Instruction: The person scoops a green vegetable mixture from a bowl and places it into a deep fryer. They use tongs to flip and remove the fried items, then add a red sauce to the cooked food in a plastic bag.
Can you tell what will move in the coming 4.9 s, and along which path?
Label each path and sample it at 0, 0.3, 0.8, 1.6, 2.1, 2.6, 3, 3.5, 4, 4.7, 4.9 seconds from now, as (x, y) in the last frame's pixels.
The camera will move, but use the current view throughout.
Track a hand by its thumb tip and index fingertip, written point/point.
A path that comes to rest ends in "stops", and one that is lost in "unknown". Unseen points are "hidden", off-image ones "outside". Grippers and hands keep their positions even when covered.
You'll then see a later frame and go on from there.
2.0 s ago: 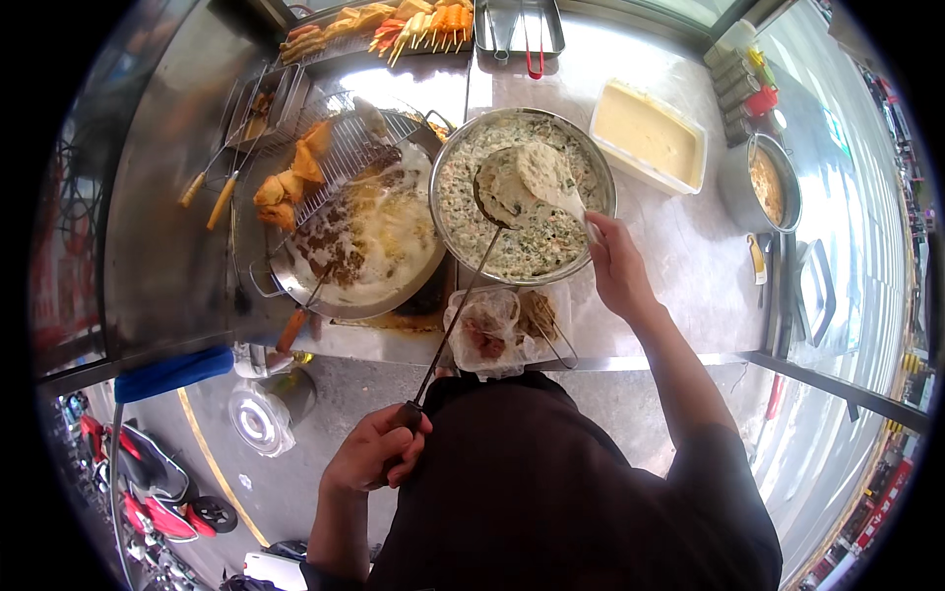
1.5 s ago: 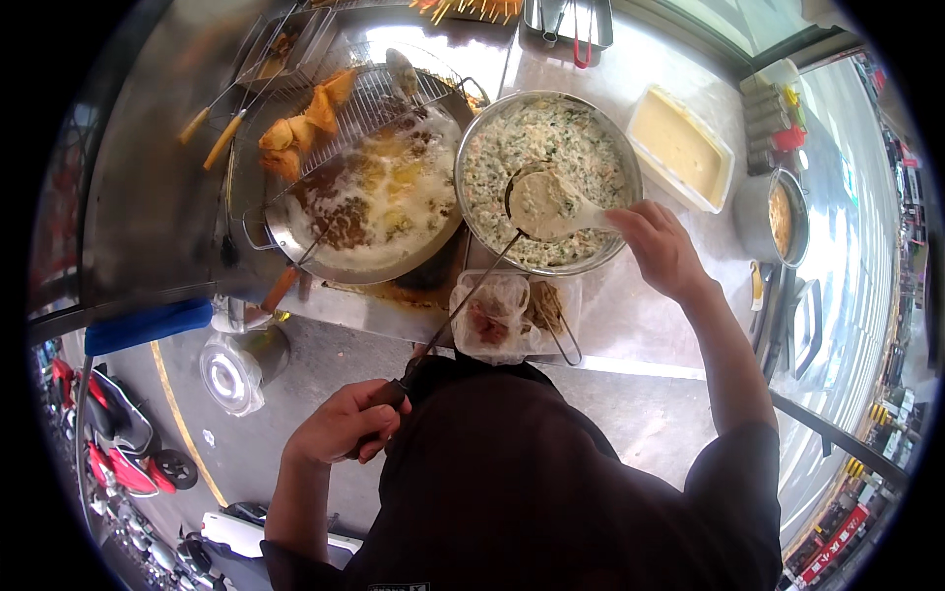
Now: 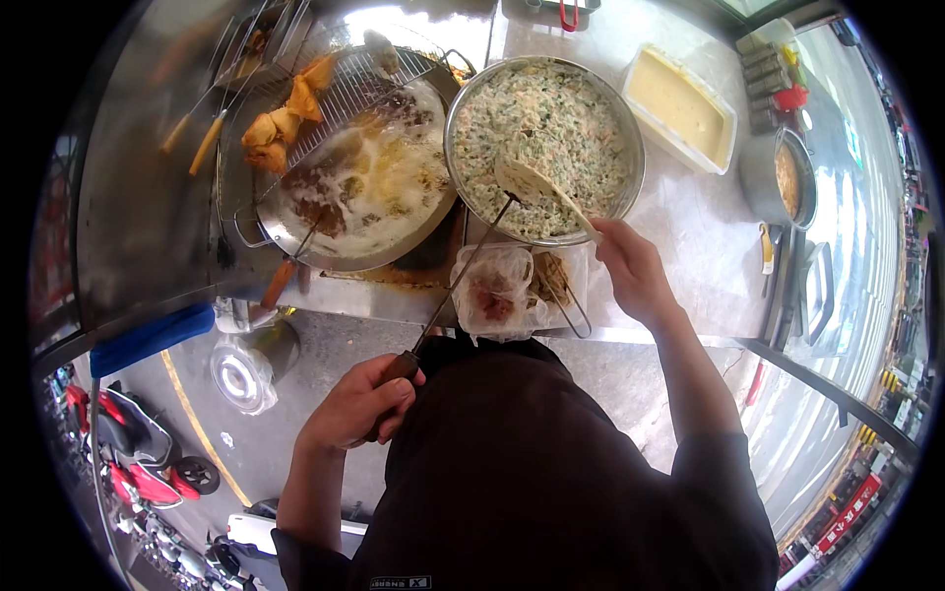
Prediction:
long ladle with dark wooden handle: (467, 266) (459, 263) (456, 266) (448, 275) (457, 257) (440, 262) (436, 258) (471, 268) (482, 241) (474, 244) (469, 259)
white plastic serving spoon: (552, 192) (554, 196) (565, 181) (568, 106) (548, 176) (573, 193) (568, 195) (528, 159) (594, 181) (608, 168) (614, 146)
left hand: (410, 385)/(421, 382) (407, 378)/(420, 380) (401, 385)/(416, 382) (397, 401)/(405, 397) (402, 379)/(419, 377) (397, 379)/(414, 377) (392, 377)/(405, 374) (404, 384)/(415, 380) (413, 358)/(431, 359) (401, 371)/(415, 368) (392, 391)/(407, 385)
right hand: (606, 241)/(592, 227) (607, 245)/(594, 230) (604, 235)/(588, 224) (623, 137)/(609, 130) (607, 219)/(599, 205) (620, 242)/(613, 226) (628, 229)/(623, 218) (587, 167)/(564, 155) (602, 247)/(600, 220) (653, 187)/(643, 184) (651, 166)/(644, 162)

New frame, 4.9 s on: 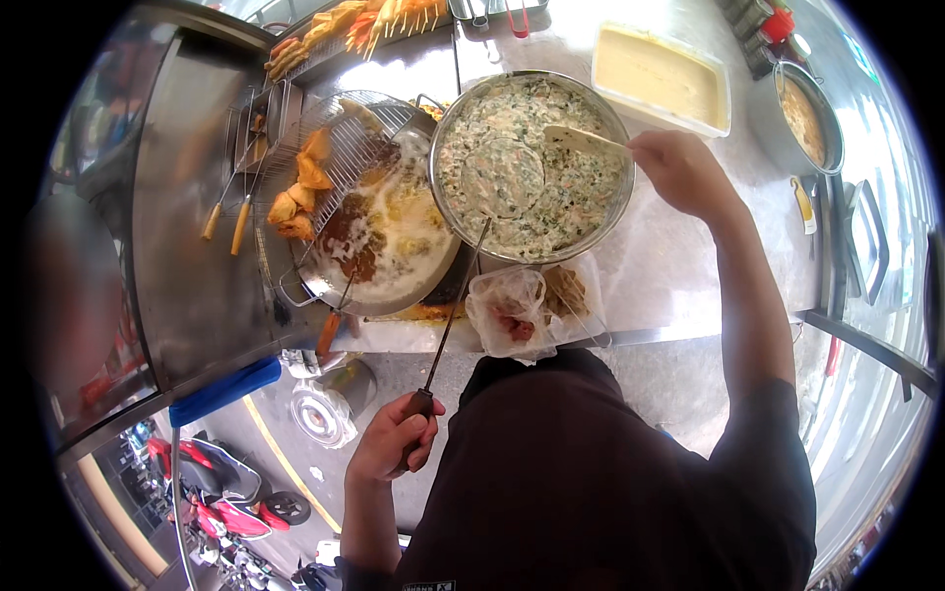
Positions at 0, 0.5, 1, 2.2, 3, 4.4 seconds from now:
long ladle with dark wooden handle: (461, 295) (454, 280) (422, 307) (332, 291) (354, 297) (354, 297)
long ladle with orange-brown wooden handle: (345, 293) (345, 293) (345, 293) (391, 292) (377, 352) (392, 327)
white plastic serving spoon: (591, 143) (530, 247) (566, 190) stops
left hand: (422, 419)/(437, 412) (428, 403)/(450, 398) (401, 421)/(419, 415) (339, 310)/(351, 317) (359, 381)/(373, 374) (373, 375)/(397, 383)
right hand: (638, 152)/(633, 149) (569, 305)/(568, 266) (588, 254)/(587, 218) (391, 325)/(393, 329) (401, 414)/(438, 372) (395, 387)/(412, 351)

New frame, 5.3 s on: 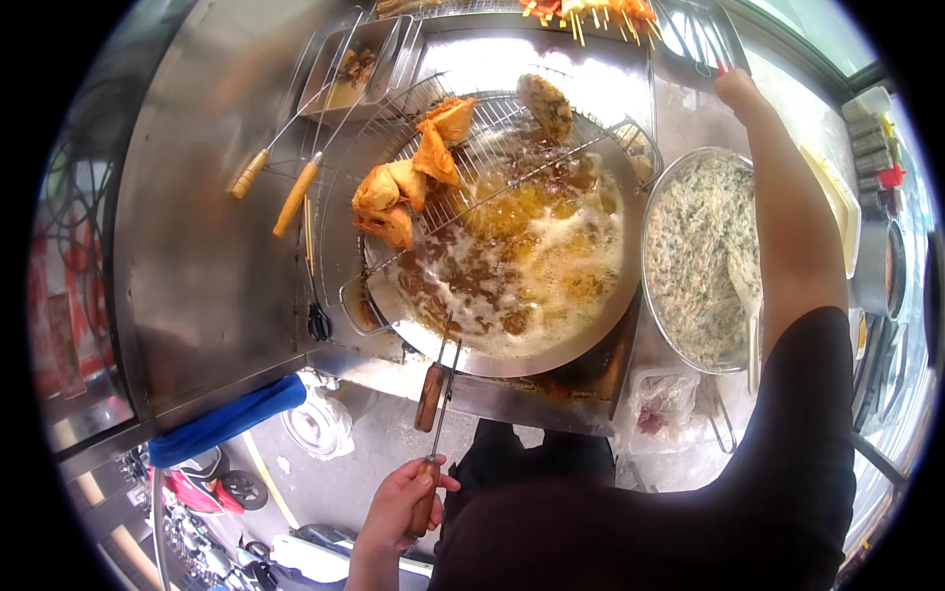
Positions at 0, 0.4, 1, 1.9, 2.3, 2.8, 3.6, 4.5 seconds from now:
long ladle with orange-brown wooden handle: (449, 387) (445, 367) (447, 366) (441, 358) (438, 351) (435, 354) (435, 356) (460, 362)
long red-handled tongs: (712, 44) (733, 237) (562, 381) (542, 370) (499, 267) (497, 239) (612, 220) (575, 361)
round golden vegetable fritter: hidden hidden hidden (521, 248) (493, 126) (478, 120) stops
left hand: (428, 475)/(442, 462) (414, 449)/(433, 441) (413, 416)/(433, 414) (408, 403)/(420, 409) (404, 404)/(416, 411) (409, 409)/(418, 414) (411, 414)/(422, 418) (423, 411)/(436, 413)
right hand: (716, 82)/(722, 81) (736, 313)/(714, 301) (565, 430)/(546, 432) (585, 447)/(605, 436) (544, 332)/(567, 317) (532, 300)/(558, 294) (652, 295)/(675, 291) (594, 408)/(594, 413)

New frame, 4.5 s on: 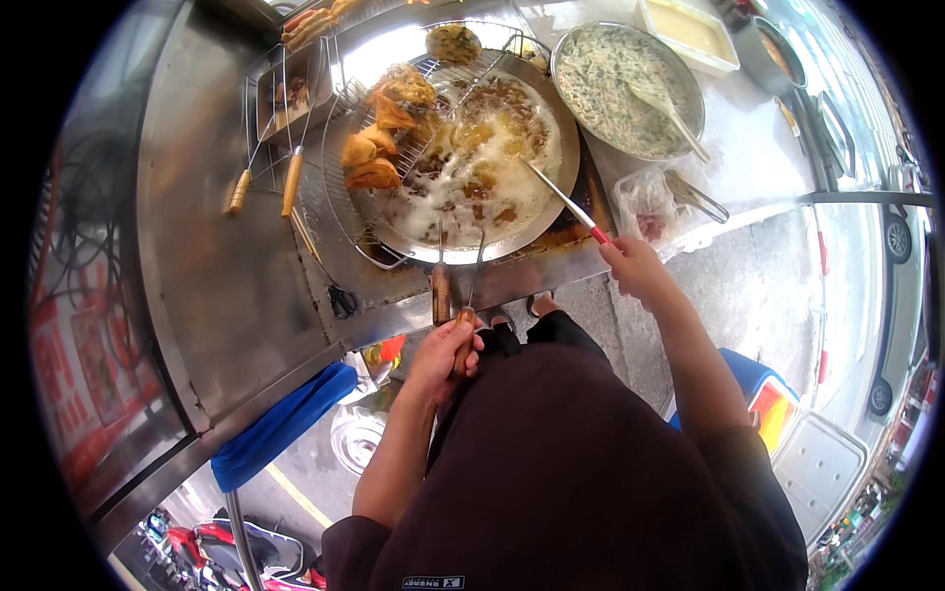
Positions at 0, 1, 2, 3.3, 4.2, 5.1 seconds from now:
long ladle with dark wooden handle: (442, 248) (442, 248) (442, 249) (414, 260) (417, 258) (417, 248)
long ladle with orange-brown wooden handle: (477, 266) (452, 283) (518, 265) (534, 247) (526, 263) (446, 235)
long red-handled tongs: (564, 201) (542, 239) (548, 225) (578, 222) (566, 240) (665, 35)
left hand: (466, 323)/(478, 325) (450, 346)/(459, 348) (435, 293)/(437, 294) (414, 326)/(426, 331) (413, 326)/(425, 332) (418, 293)/(434, 293)
right hand: (602, 246)/(606, 258) (580, 283)/(585, 297) (547, 306)/(552, 302) (588, 305)/(587, 292) (578, 328)/(582, 319) (668, 84)/(683, 83)

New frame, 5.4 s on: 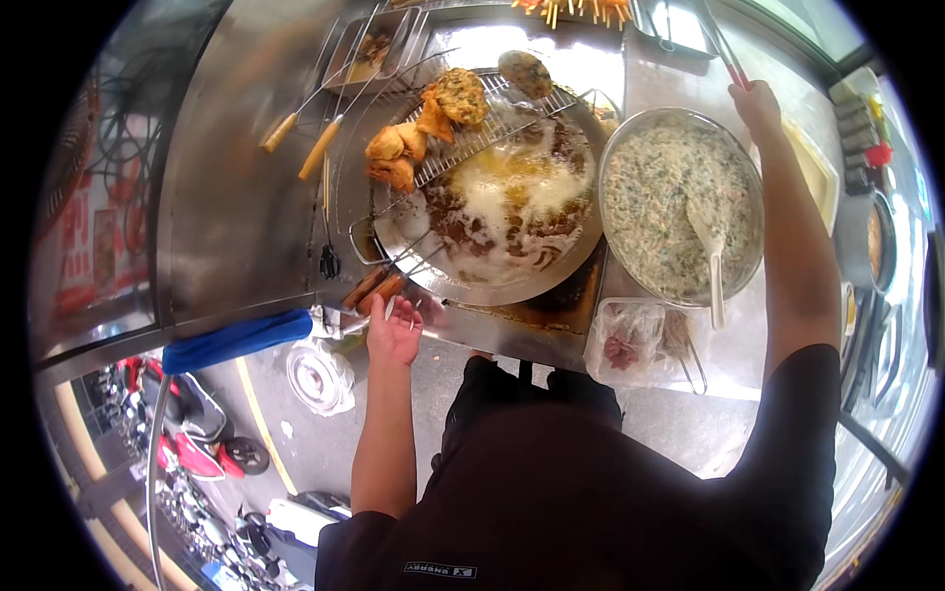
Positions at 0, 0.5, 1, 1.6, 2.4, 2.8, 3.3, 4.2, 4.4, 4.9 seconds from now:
long ladle with orange-brown wooden handle: (418, 266) (418, 266) (456, 301) (438, 351) (518, 338) (653, 343) (664, 345) (636, 342) (639, 344) (629, 347)
white plastic serving spoon: (712, 244) (712, 244) (726, 231) (735, 214) (696, 275) (727, 223) (713, 254) (706, 215) (733, 177) (739, 220)
left hand: (373, 295)/(391, 299) (360, 323)/(371, 325) (415, 342)/(434, 349) (413, 426)/(416, 429) (490, 447)/(492, 435) (555, 437)/(566, 431) (559, 427)/(577, 426) (541, 444)/(550, 438) (539, 445)/(550, 438) (525, 449)/(535, 440)
right hand: (727, 89)/(738, 93) (715, 155)/(730, 125) (743, 276)/(746, 254) (740, 246)/(738, 243) (707, 282)/(695, 286) (739, 280)/(738, 251) (742, 305)/(729, 276) (741, 230)/(732, 238) (745, 200)/(742, 217) (754, 263)/(755, 252)

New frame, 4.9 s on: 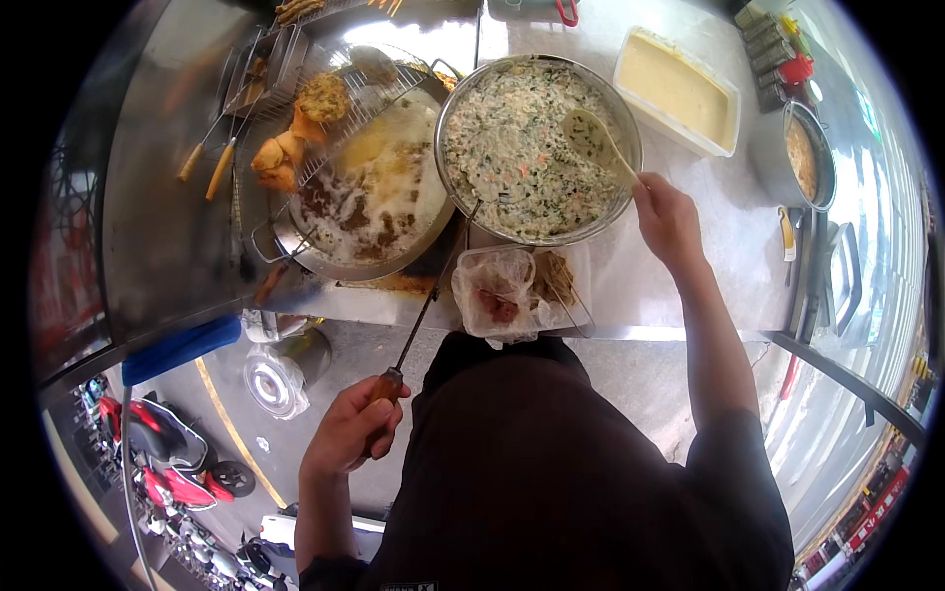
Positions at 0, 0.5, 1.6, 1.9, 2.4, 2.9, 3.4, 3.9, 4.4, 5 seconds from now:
long ladle with orange-brown wooden handle: (437, 285) (417, 312) (385, 341) (382, 346) (392, 355) (384, 351) (383, 360) (382, 355) stops
white plastic serving spoon: (602, 148) (582, 163) stops
small metal tongs: (570, 303) (581, 279) (519, 307) (553, 337) (493, 305) (464, 313) (486, 309) (469, 307) (472, 312) (575, 281)
portion of raw red meat slices: hidden hidden (504, 285) (516, 294) (462, 252) (446, 262) (445, 278) (451, 275) (459, 274) (463, 270)
left hand: (390, 402)/(406, 395) (355, 414)/(375, 406) (319, 436)/(339, 428) (325, 435)/(343, 429) (333, 436)/(352, 431) (331, 437)/(349, 430) (331, 441)/(348, 434) (325, 437)/(343, 432) (322, 441)/(340, 434) (311, 446)/(329, 437)
right hand: (637, 191)/(640, 181) (589, 309)/(598, 284) (536, 318)/(552, 319) (578, 349)/(586, 348) (529, 322)/(544, 319) (490, 328)/(510, 318) (508, 323)/(525, 315) (490, 320)/(504, 312) (490, 331)/(505, 321) (585, 291)/(599, 291)

